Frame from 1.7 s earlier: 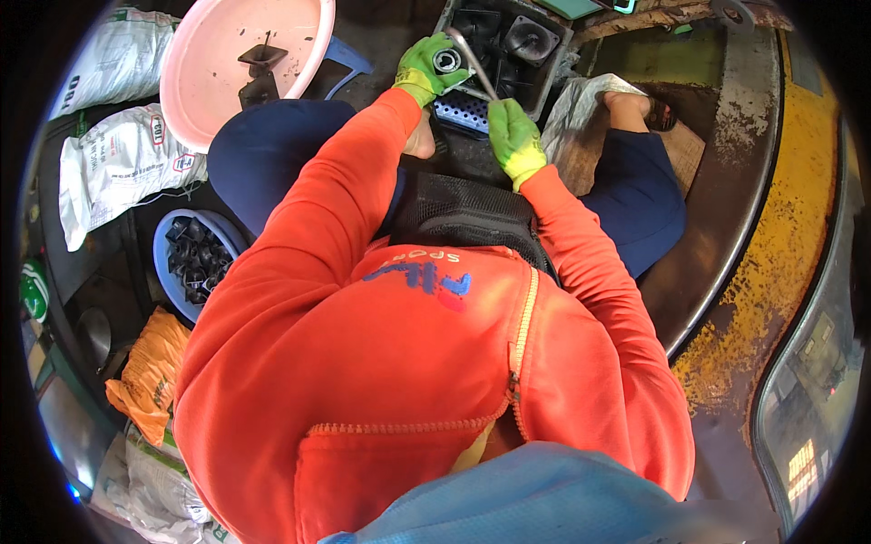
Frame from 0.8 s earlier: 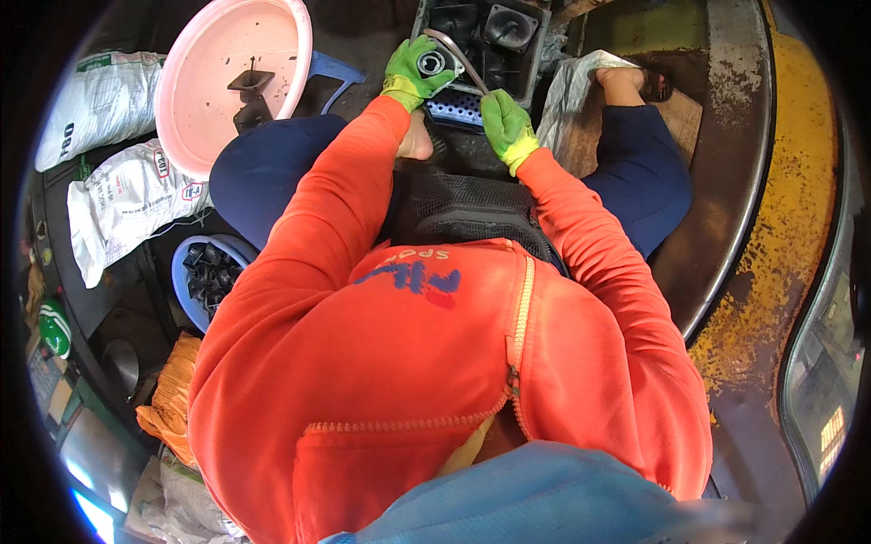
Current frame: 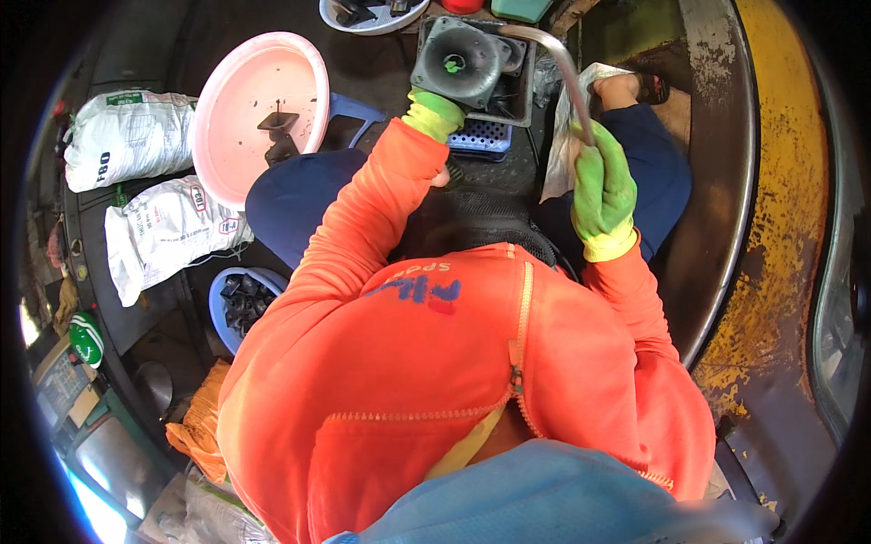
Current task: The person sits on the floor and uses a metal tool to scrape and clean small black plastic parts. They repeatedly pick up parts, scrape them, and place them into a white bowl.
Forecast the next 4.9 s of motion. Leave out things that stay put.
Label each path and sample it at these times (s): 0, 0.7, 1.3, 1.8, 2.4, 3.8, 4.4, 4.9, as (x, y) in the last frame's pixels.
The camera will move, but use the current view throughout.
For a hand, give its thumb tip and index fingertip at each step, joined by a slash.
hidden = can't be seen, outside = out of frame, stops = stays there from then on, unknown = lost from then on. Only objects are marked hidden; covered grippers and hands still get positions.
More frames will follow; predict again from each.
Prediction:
L-shaped metal tool: (572, 79) (546, 111) (527, 119) (575, 113) (528, 126) (542, 121) (536, 120) (522, 120)
black plastic horn part: (457, 63) (478, 79) (480, 88) (478, 91) (492, 98) (487, 98) (490, 91) (462, 84)
left hand: (495, 58)/(487, 41) (515, 89)/(510, 69) (521, 93)/(516, 69) (515, 95)/(505, 72) (535, 104)/(530, 70) (517, 107)/(514, 74) (527, 102)/(530, 71) (496, 86)/(490, 70)
right hand: (581, 149)/(585, 120) (575, 178)/(570, 156) (556, 183)/(545, 169) (592, 188)/(591, 158) (559, 180)/(551, 161) (569, 184)/(565, 167) (565, 184)/(557, 164) (555, 177)/(542, 167)

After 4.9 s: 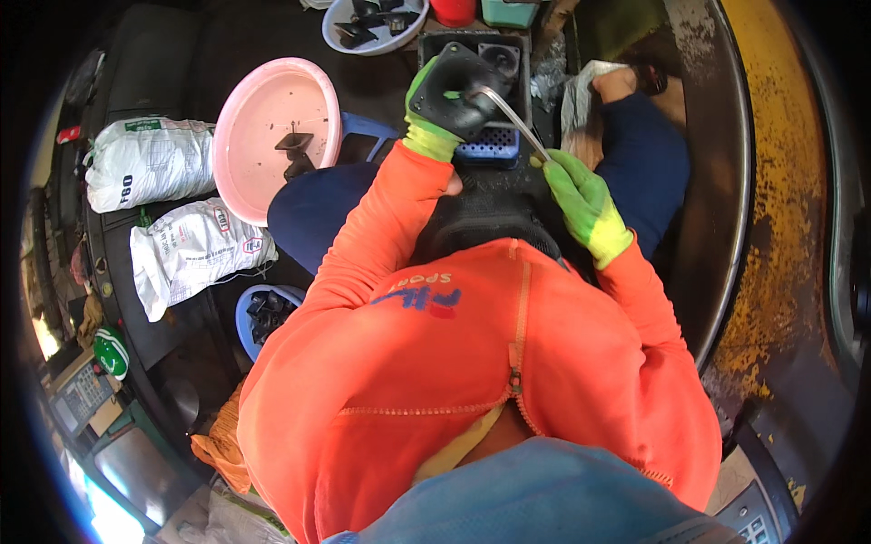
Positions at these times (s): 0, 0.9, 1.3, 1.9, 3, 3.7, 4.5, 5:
L-shaped metal tool: (516, 120) (579, 89) (540, 77) (502, 88) (549, 59) (523, 81) (516, 116) (530, 105)
black plastic horn part: (457, 92) (371, 29) stops
black plastic horn part: hidden hidden (508, 85) (471, 78) (473, 84) (468, 76) (483, 90) (486, 94)
left hand: (489, 90)/(481, 76) (488, 64)/(485, 58) (502, 116)/(512, 105) (489, 85)/(475, 64) (493, 95)/(475, 73) (490, 71)/(493, 62) (510, 96)/(508, 66) (517, 102)/(515, 77)
right hand: (552, 170)/(540, 163) (581, 126)/(563, 126) (532, 80)/(525, 89) (519, 125)/(518, 128) (532, 111)/(535, 109) (547, 138)/(542, 133) (548, 162)/(544, 152) (561, 165)/(552, 153)

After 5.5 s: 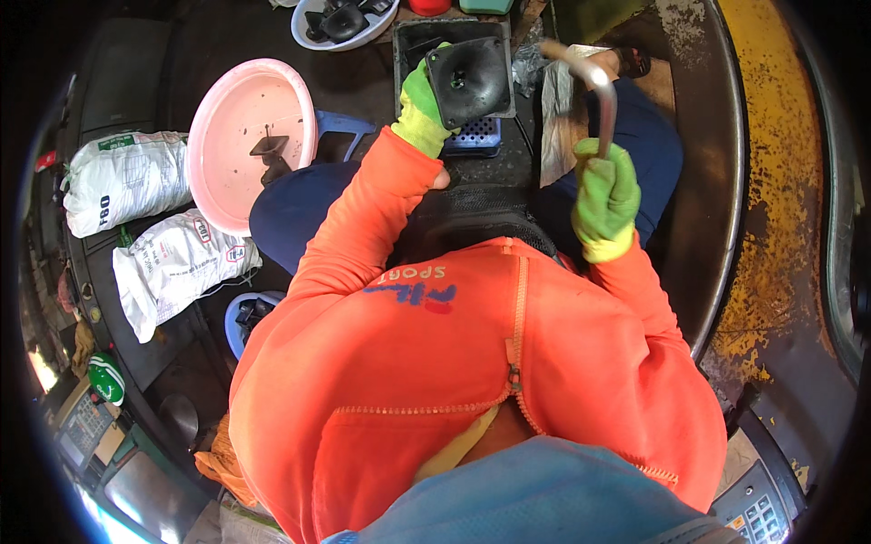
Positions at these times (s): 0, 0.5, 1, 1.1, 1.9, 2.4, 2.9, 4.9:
L-shaped metal tool: (606, 103) (515, 99) (523, 89) (552, 90) (499, 113) (518, 98) (508, 105) (566, 72)
black plastic horn part: (467, 82) (480, 81) (467, 80) (464, 76) (480, 91) (476, 73) (472, 84) (350, 9)
left hand: (499, 87)/(492, 57) (512, 92)/(509, 62) (500, 90)/(501, 63) (494, 82)/(487, 54) (499, 80)/(500, 64) (507, 89)/(503, 59) (468, 64)/(476, 45) (423, 44)/(416, 37)
right hand: (580, 162)/(580, 139) (549, 149)/(546, 142) (551, 151)/(545, 147) (554, 158)/(548, 146) (523, 164)/(522, 162) (541, 147)/(537, 137) (538, 155)/(532, 144) (573, 105)/(549, 108)

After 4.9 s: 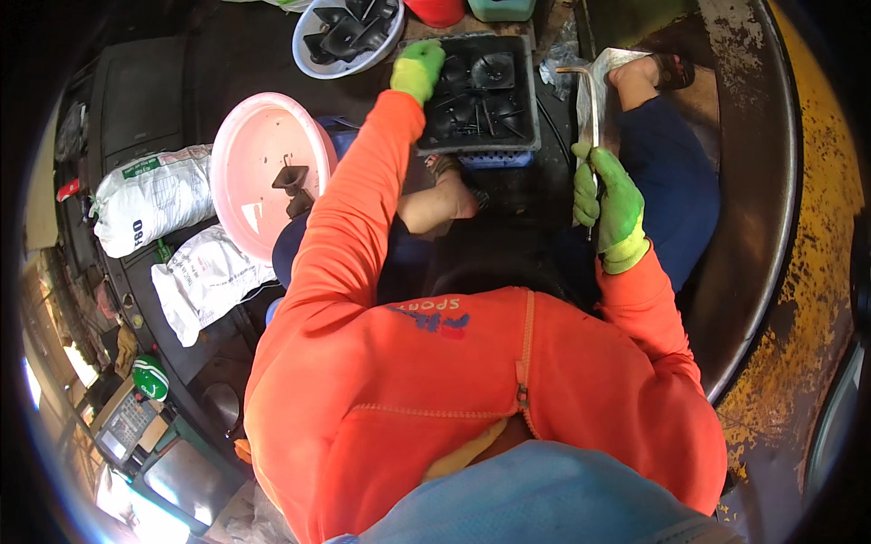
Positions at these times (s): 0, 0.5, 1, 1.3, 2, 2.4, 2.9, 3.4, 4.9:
L-shaped metal tool: (593, 107) (546, 74) (514, 77) (488, 97) (498, 116) (492, 120) (500, 107) (517, 128) (524, 145)
black plastic horn part: hidden (509, 89) (464, 97) (466, 90) (477, 92) (475, 95) (444, 88) (462, 107) (467, 129)
left hand: (439, 55)/(431, 45) (491, 102)/(502, 91) (486, 107)/(464, 79) (487, 99)/(466, 78) (492, 104)/(476, 81) (493, 103)/(474, 81) (449, 75)/(454, 61) (492, 114)/(486, 83) (506, 126)/(500, 99)
right hand: (599, 152)/(572, 152) (539, 91)/(533, 101) (527, 122)/(524, 120) (511, 135)/(509, 137) (514, 137)/(518, 145) (510, 142)/(516, 144) (530, 154)/(526, 133) (550, 191)/(548, 153) (561, 217)/(559, 177)

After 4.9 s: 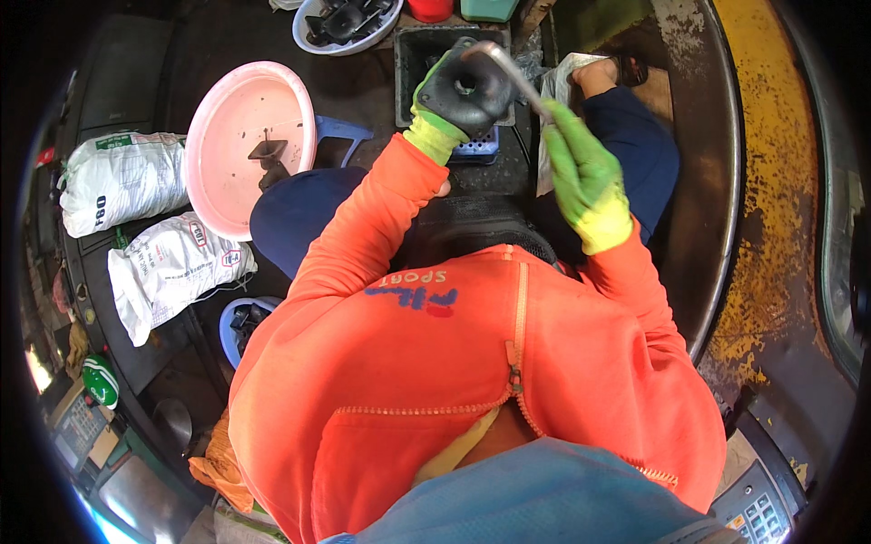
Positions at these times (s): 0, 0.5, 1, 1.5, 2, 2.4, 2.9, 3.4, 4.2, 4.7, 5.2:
L-shaped metal tool: (523, 84) (505, 97) (502, 106) (519, 92) (506, 95) (491, 111) (512, 83) (540, 72) (543, 84) (514, 50) (442, 104)
black plastic horn part: (465, 86) (454, 85) (461, 82) (454, 84) (456, 86) (468, 92) (453, 84) (422, 73) (338, 25) hidden hidden
black plastic horn part: hidden hidden hidden hidden hidden hidden hidden hidden hidden (472, 80) (415, 107)
left hand: (500, 83)/(495, 64) (471, 63)/(485, 52) (504, 78)/(496, 58) (497, 75)/(490, 56) (484, 73)/(479, 54) (495, 76)/(489, 65) (480, 89)/(469, 54) (403, 55)/(407, 45) (433, 95)/(428, 93) (478, 106)/(461, 74) (434, 116)/(412, 91)
right hand: (554, 144)/(551, 111) (532, 151)/(529, 124) (546, 154)/(545, 120) (544, 155)/(536, 123) (530, 159)/(521, 136) (523, 157)/(512, 137) (533, 138)/(529, 113) (553, 117)/(544, 101) (552, 117)/(536, 119) (492, 71)/(491, 71) (463, 128)/(462, 131)

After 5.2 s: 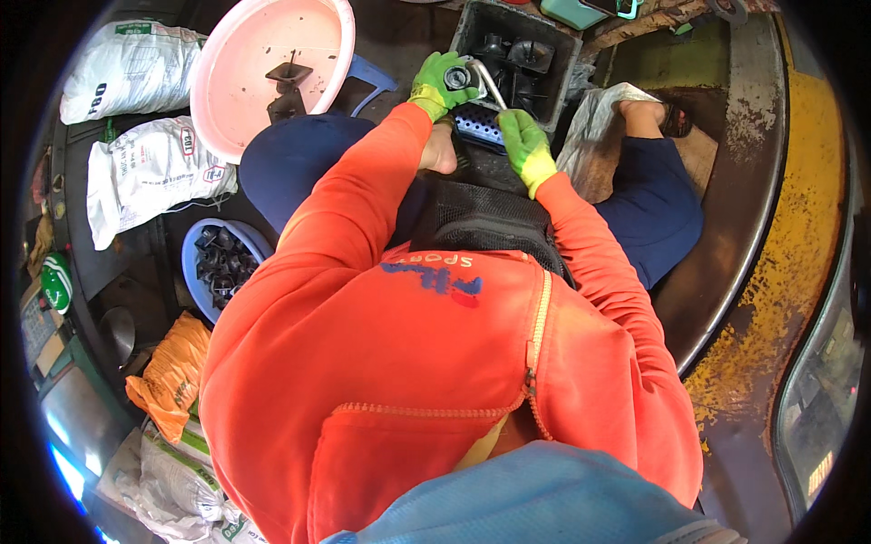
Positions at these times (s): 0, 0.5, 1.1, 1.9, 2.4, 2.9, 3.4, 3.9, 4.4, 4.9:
L-shaped metal tool: (491, 86) (491, 83) (500, 66) (559, 113) (663, 158) (565, 129) (583, 131) (575, 127) (721, 206) (574, 134)
black plastic horn part: (459, 78) (463, 78) (462, 77) (540, 80) (534, 80) (548, 99) (541, 91) (551, 81) (540, 79) (552, 94)
left hand: (475, 93)/(461, 60) (478, 96)/(465, 60) (473, 93)/(466, 64) (563, 82)/(560, 58) (569, 94)/(573, 69) (582, 106)/(579, 73) (575, 101)/(577, 67) (567, 84)/(566, 53) (578, 98)/(580, 63) (583, 99)/(581, 66)
right hand: (505, 117)/(500, 119) (507, 112)/(508, 112) (505, 103)/(507, 106) (565, 168)/(567, 158) (609, 220)/(618, 196) (577, 175)/(566, 168) (591, 193)/(590, 180) (584, 190)/(577, 177) (659, 248)/(661, 224) (584, 189)/(577, 177)

